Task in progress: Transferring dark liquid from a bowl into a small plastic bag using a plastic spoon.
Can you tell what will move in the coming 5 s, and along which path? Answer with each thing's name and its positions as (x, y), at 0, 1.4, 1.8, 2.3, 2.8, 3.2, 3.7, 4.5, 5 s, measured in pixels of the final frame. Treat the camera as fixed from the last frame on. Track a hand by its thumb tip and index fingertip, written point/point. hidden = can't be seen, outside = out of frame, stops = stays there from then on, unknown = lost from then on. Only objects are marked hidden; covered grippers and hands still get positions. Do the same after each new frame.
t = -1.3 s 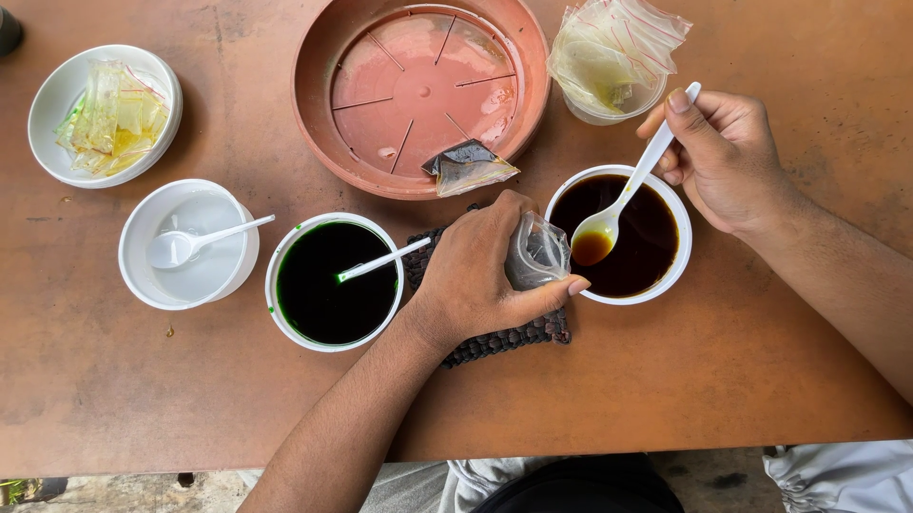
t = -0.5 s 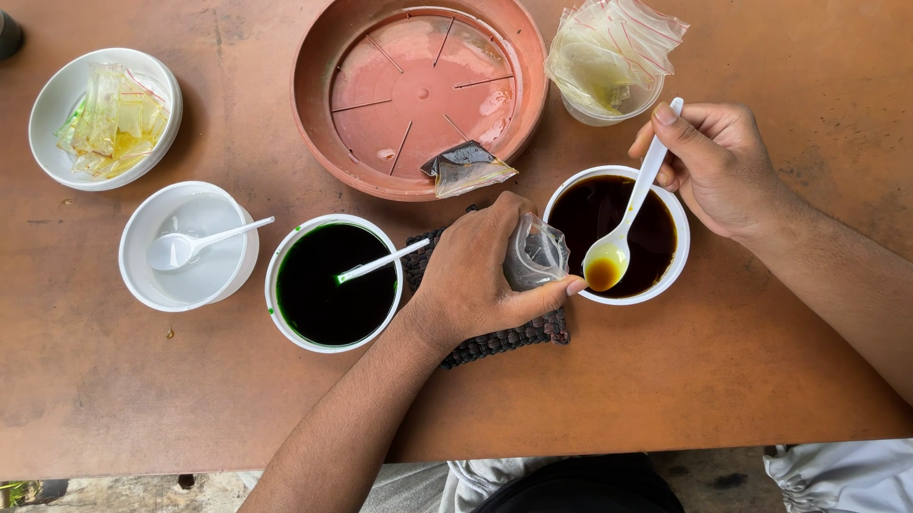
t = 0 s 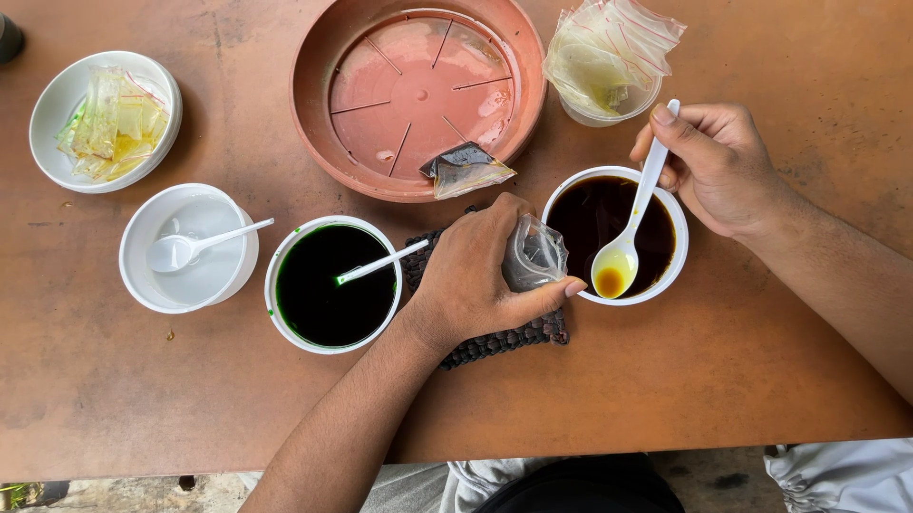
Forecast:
white plastic spoon with yellow stains: (641, 204) (657, 247) (660, 146) (636, 162) (631, 178) (632, 186) (639, 199) (645, 204) (673, 167)
right hand: (655, 110)/(638, 156) (725, 239)/(684, 218) (725, 50)/(697, 101) (685, 73)/(664, 118) (675, 89)/(652, 131) (670, 97)/(648, 140) (661, 109)/(645, 152) (662, 112)/(650, 153) (745, 61)/(715, 111)

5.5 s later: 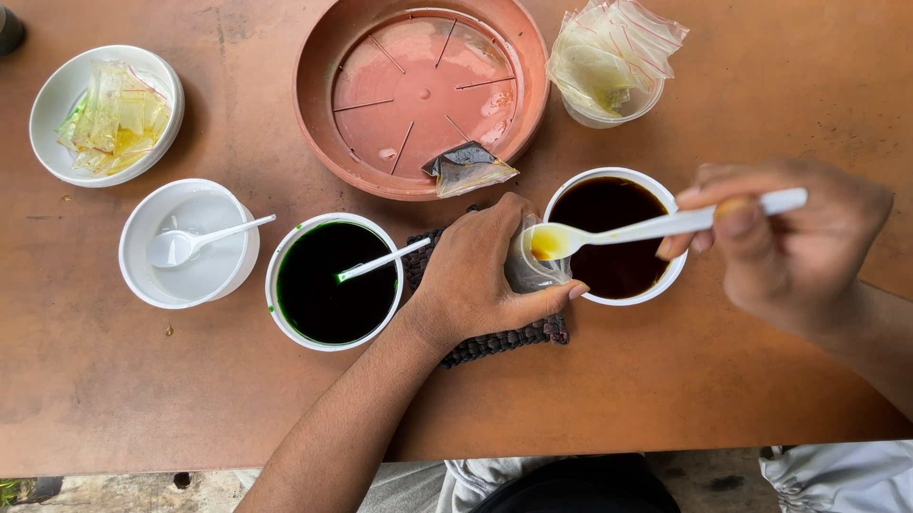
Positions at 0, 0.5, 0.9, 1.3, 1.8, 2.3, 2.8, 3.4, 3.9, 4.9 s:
white plastic spoon with yellow stains: (659, 227) (717, 153) (697, 179) (679, 192) (668, 203) (666, 213) (669, 223) (674, 234) (676, 237) (694, 223)
left hand: (581, 291)/(526, 240) (583, 288)/(530, 235) (572, 273)/(532, 236) (577, 295)/(530, 232) stops
right hand: (725, 212)/(687, 204) (845, 85)/(791, 119) (791, 136)/(744, 160) (760, 153)/(723, 173) (744, 170)/(707, 180) (737, 177)/(700, 187) (738, 177)/(703, 194) (739, 180)/(706, 203) (740, 179)/(705, 203) (775, 173)/(734, 195)

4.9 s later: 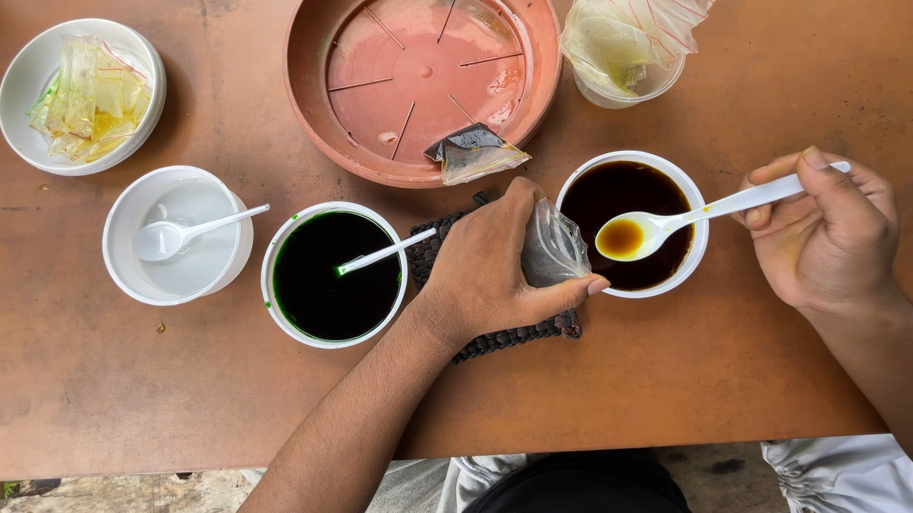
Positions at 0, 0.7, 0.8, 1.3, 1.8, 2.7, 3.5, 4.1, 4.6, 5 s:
white plastic spoon with yellow stains: (715, 209) (678, 257) (674, 271) (675, 280) (706, 184) (682, 199) (683, 212) (689, 221) (702, 228) (710, 228)
right hand: (805, 157)/(760, 180) (761, 271)/(722, 241) (743, 294)/(708, 254) (751, 309)/(718, 288) (787, 157)/(755, 162) (756, 178)/(724, 176) (747, 183)/(715, 186) (750, 185)/(719, 193) (769, 183)/(741, 192) (779, 178)/(745, 196)

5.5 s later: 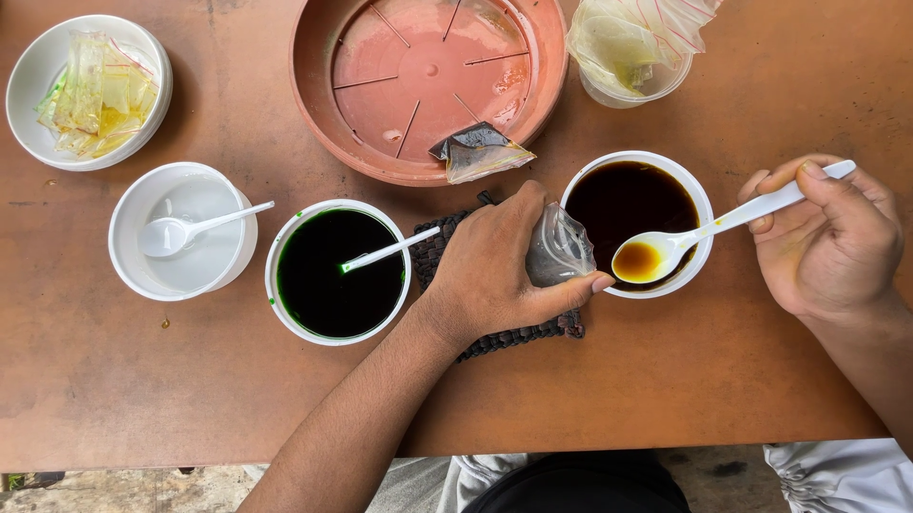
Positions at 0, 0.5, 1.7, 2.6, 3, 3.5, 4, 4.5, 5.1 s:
white plastic spoon with yellow stains: (728, 221) (712, 227) (685, 281) (700, 193) (696, 203) (697, 215) (697, 222) (701, 228) (713, 229)
small clear plastic bag: (559, 247) (567, 258) (573, 263) (562, 242) stops
left hand: (605, 283)/(540, 236) (604, 292)/(558, 234) (611, 296)/(560, 234) (606, 270)/(569, 210) (601, 272)/(568, 224) (601, 274)/(566, 229) (600, 272)/(564, 228) (604, 273)/(566, 232) (603, 272)/(567, 235)
right hand: (806, 170)/(773, 191) (799, 194)/(762, 197) (744, 311)/(714, 289) (765, 173)/(740, 173) (757, 179)/(731, 179) (754, 185)/(732, 188) (751, 192)/(727, 196) (757, 192)/(736, 196) (773, 190)/(745, 201)

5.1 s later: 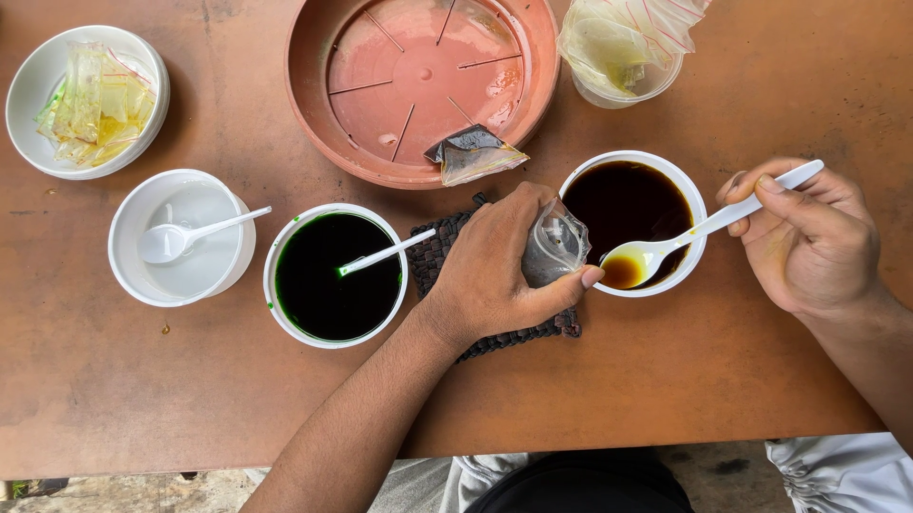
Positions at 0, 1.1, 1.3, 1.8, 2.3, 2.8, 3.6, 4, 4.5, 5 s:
white plastic spoon with yellow stains: (708, 227) (714, 221) (705, 238) (679, 278) (726, 188) (688, 192) (689, 214) (690, 219) (701, 212) (711, 207)
left hand: (597, 271)/(561, 235) (609, 291)/(563, 221) (609, 294)/(569, 224) (608, 293)/(566, 221) (603, 284)/(558, 226) stops
right hand: (765, 188)/(739, 198) (788, 197)/(760, 196) (766, 228)/(736, 215) (740, 298)/(699, 272) (818, 176)/(772, 165) (757, 169)/(720, 171) (746, 182)/(712, 189) (746, 182)/(717, 189) (767, 179)/(751, 179) (791, 186)/(773, 179)

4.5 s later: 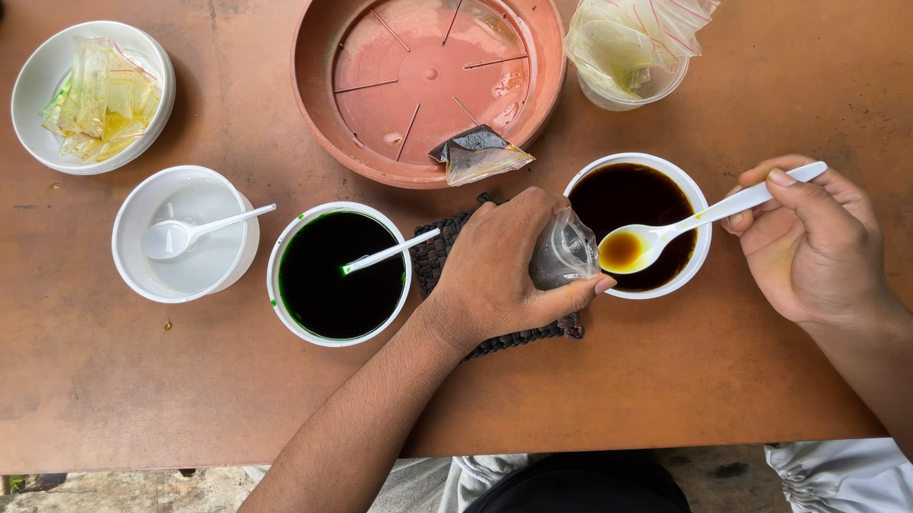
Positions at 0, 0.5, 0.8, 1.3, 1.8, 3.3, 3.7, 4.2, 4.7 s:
white plastic spoon with yellow stains: (706, 215) (716, 210) (697, 221) (684, 239) (669, 256) (694, 215) (697, 225) (706, 222) (722, 210)
right hand: (772, 182)/(757, 182) (797, 189)/(778, 182) (776, 210)/(750, 196) (755, 252)/(729, 222) (742, 277)/(714, 264) (763, 184)/(731, 187) (762, 185)/(733, 193) (776, 184)/(752, 189) (807, 176)/(780, 182)

